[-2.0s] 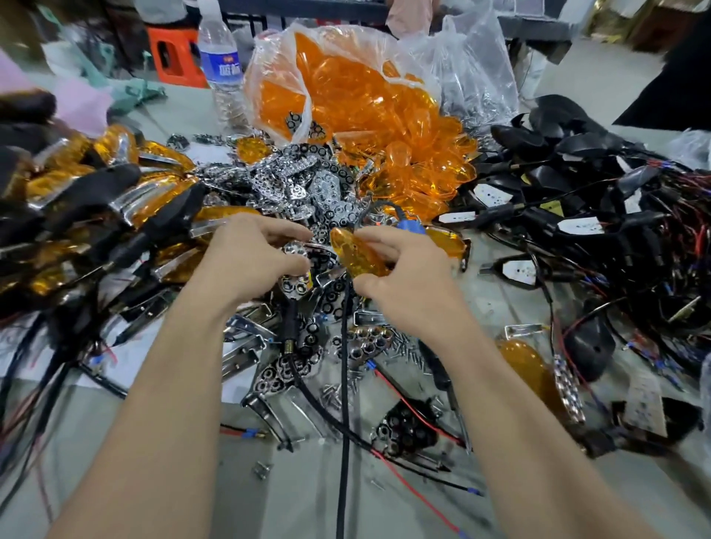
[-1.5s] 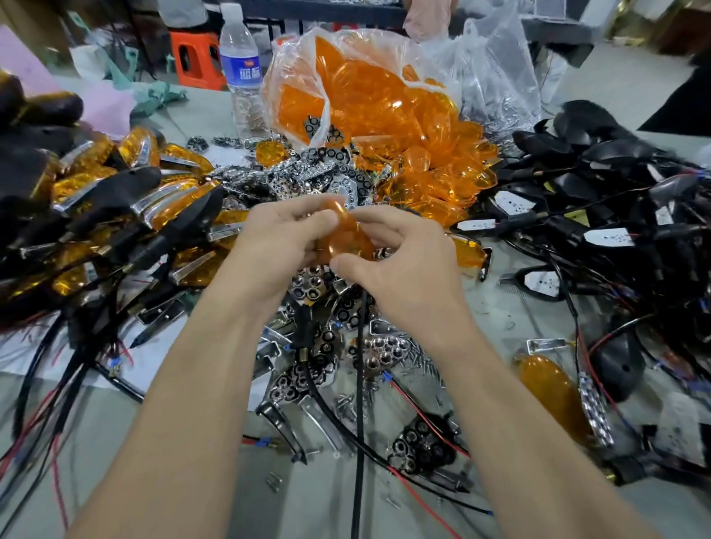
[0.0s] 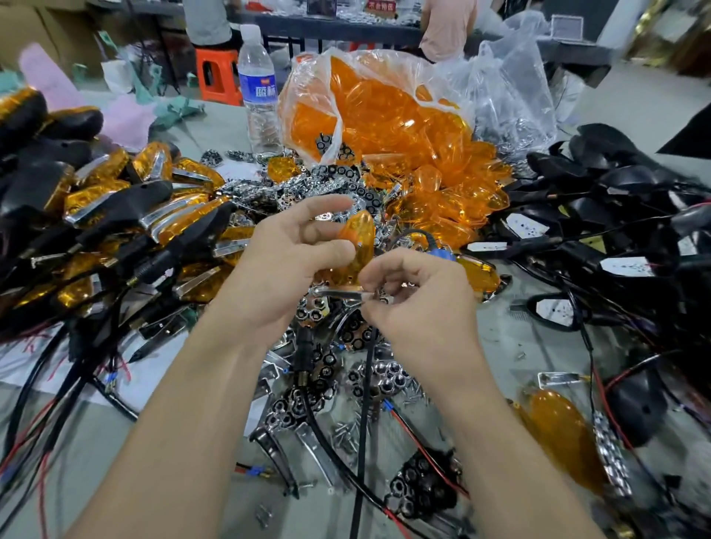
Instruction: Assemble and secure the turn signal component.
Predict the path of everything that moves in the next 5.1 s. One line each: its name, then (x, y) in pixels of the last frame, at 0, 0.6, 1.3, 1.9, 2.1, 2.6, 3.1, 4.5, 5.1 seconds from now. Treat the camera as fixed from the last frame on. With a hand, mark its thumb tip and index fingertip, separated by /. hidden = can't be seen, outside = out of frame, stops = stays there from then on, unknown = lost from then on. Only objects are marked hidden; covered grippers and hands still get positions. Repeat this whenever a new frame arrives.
orange turn signal lens: (351, 247) (365, 254) (365, 261) (366, 261) (365, 264) (365, 272) (354, 251) (373, 257) (379, 267)
chrome trim strip: (342, 293) (393, 251) (392, 269) (390, 263) (385, 262) (381, 264) (376, 248) (393, 254) (396, 262)
left hand: (353, 254)/(355, 207) (361, 255)/(360, 232) (369, 266)/(369, 246) (367, 274)/(370, 249) (365, 275)/(367, 250) (365, 280)/(365, 259) (359, 264)/(357, 240) (374, 259)/(374, 238) (377, 277)/(382, 250)
right hand: (369, 306)/(357, 286) (386, 280)/(391, 230) (385, 267)/(379, 242) (381, 277)/(387, 251) (384, 275)/(389, 250) (382, 277)/(380, 248) (366, 261)/(381, 217) (388, 265)/(390, 235) (391, 270)/(393, 262)

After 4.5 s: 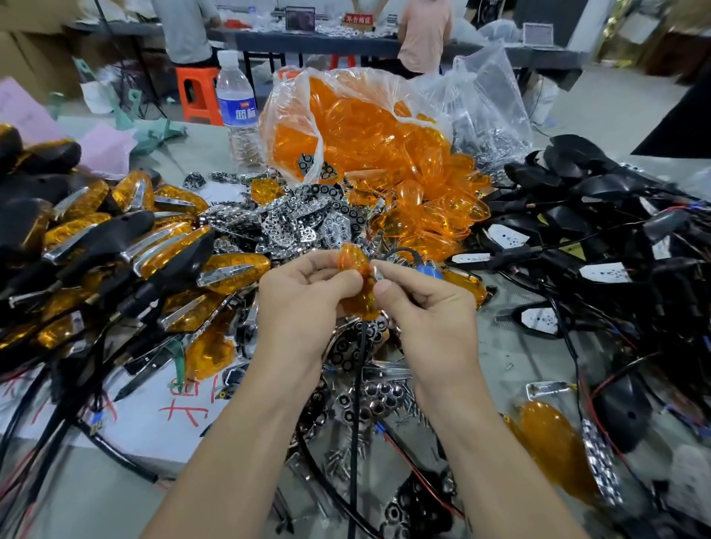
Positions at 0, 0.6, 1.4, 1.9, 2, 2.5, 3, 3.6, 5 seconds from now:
orange turn signal lens: (357, 280) (363, 289) (361, 284) (366, 270) (366, 268) (352, 277) (355, 271) (354, 287) (350, 290)
chrome trim strip: (377, 276) (380, 284) (374, 278) (379, 268) (378, 269) (363, 279) (368, 285) (365, 290) (362, 295)
black turn signal housing with cable: hidden hidden hidden hidden hidden hidden hidden (298, 321) (335, 302)
left hand: (358, 281)/(357, 262) (363, 298)/(365, 272) (364, 291)/(366, 265) (360, 260)/(360, 261) (361, 259)/(356, 257) (362, 268)/(350, 267) (357, 269)/(347, 261) (310, 301)/(290, 295) (333, 290)/(335, 254)
right hand: (372, 287)/(372, 258) (375, 291)/(376, 284) (366, 292)/(376, 285) (386, 280)/(394, 273) (387, 279)/(394, 281) (369, 286)/(363, 281) (349, 301)/(363, 251) (333, 308)/(335, 275) (331, 313)/(361, 305)

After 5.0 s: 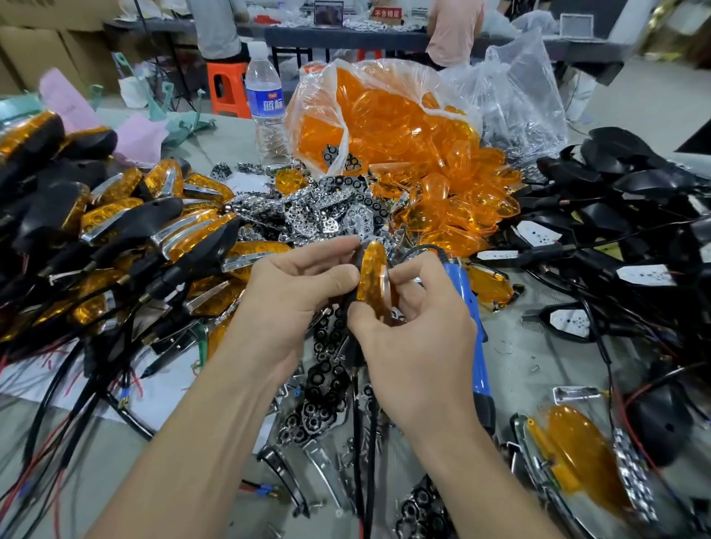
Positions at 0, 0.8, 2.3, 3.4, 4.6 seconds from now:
orange turn signal lens: (373, 280) (356, 271) (362, 290) (397, 281) (370, 295)
chrome trim strip: (386, 286) (364, 289) (349, 298) (379, 267) (361, 281)
black turn signal housing with cable: (358, 291) (363, 296) (382, 295) (398, 264) (381, 284)
left hand: (356, 279)/(360, 243) (359, 253)/(383, 241) (347, 262)/(356, 251) (398, 274)/(407, 253) (348, 239)/(384, 250)
right hand: (353, 302)/(384, 295) (372, 279)/(363, 277) (338, 315)/(349, 279) (379, 306)/(388, 262) (369, 315)/(369, 250)

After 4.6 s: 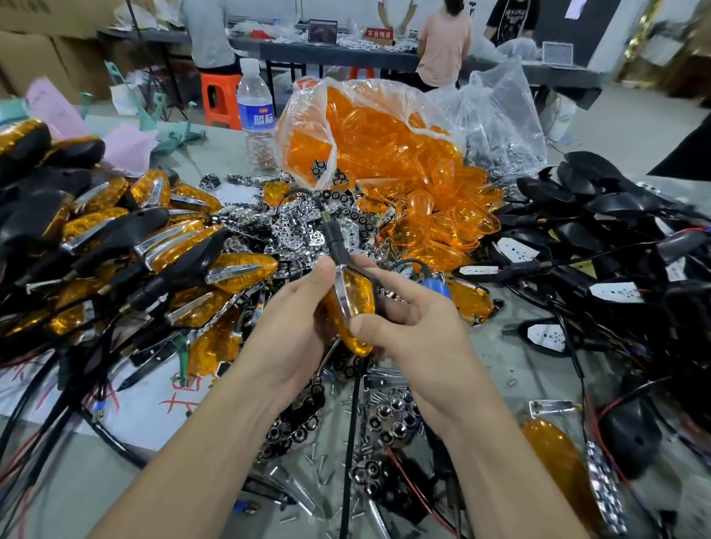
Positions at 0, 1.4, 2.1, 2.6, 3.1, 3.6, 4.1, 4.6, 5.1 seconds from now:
orange turn signal lens: (351, 309) (377, 268) (396, 261) (478, 272) (385, 308) (378, 319) (378, 316) (364, 317) (346, 304)
chrome trim strip: (343, 295) (375, 257) (388, 247) (477, 280) (382, 318) (372, 325) (371, 324) (358, 330) (343, 318)
black turn signal housing with cable: (362, 298) (369, 284) (390, 278) (477, 296) (391, 331) (387, 339) (397, 321) (384, 317) (371, 301)
left hand: (331, 253)/(367, 264) (362, 271)/(372, 278) (367, 281)/(391, 295) (299, 263)/(316, 276) (405, 378)/(406, 250) (387, 376)/(403, 270) (395, 380)/(397, 268) (354, 272)/(378, 281) (314, 248)/(362, 266)
right hand: (350, 328)/(351, 264) (365, 311)/(384, 256) (388, 286)/(403, 243) (485, 261)/(453, 255) (394, 290)/(364, 290) (394, 297)/(371, 292) (364, 312)/(374, 277) (361, 318)/(370, 259) (343, 319)/(341, 278)

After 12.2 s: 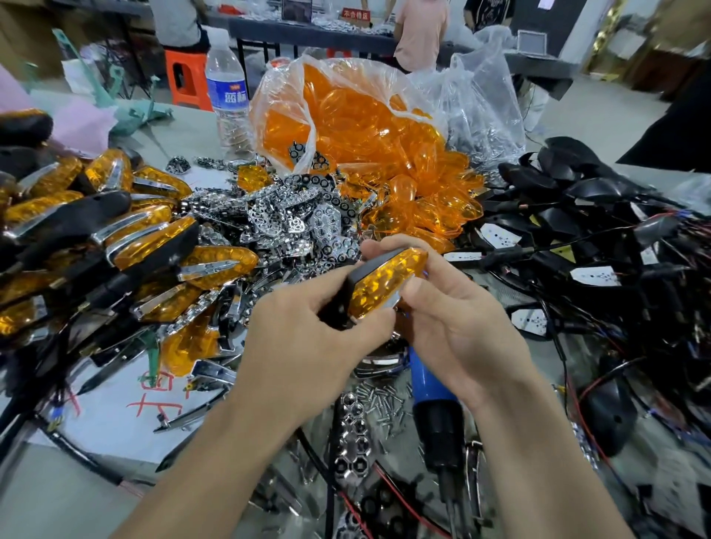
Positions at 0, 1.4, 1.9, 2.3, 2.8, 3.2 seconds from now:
orange turn signal lens: (386, 284) (399, 288) (397, 288) (387, 285) (314, 262) hidden
chrome trim strip: (387, 302) (403, 303) (394, 305) (376, 286) hidden hidden
black turn signal housing with cable: (362, 278) (371, 291) (369, 288) (365, 278) (330, 267) (335, 272)
left hand: (394, 309)/(390, 280) (422, 321)/(413, 270) (408, 326)/(419, 294) (383, 291)/(380, 260) (342, 276)/(343, 286) (334, 274)/(346, 289)
right hand: (394, 278)/(376, 244) (412, 279)/(389, 259) (407, 285)/(392, 258) (385, 277)/(387, 269) (385, 345)/(366, 350) (373, 360)/(363, 361)

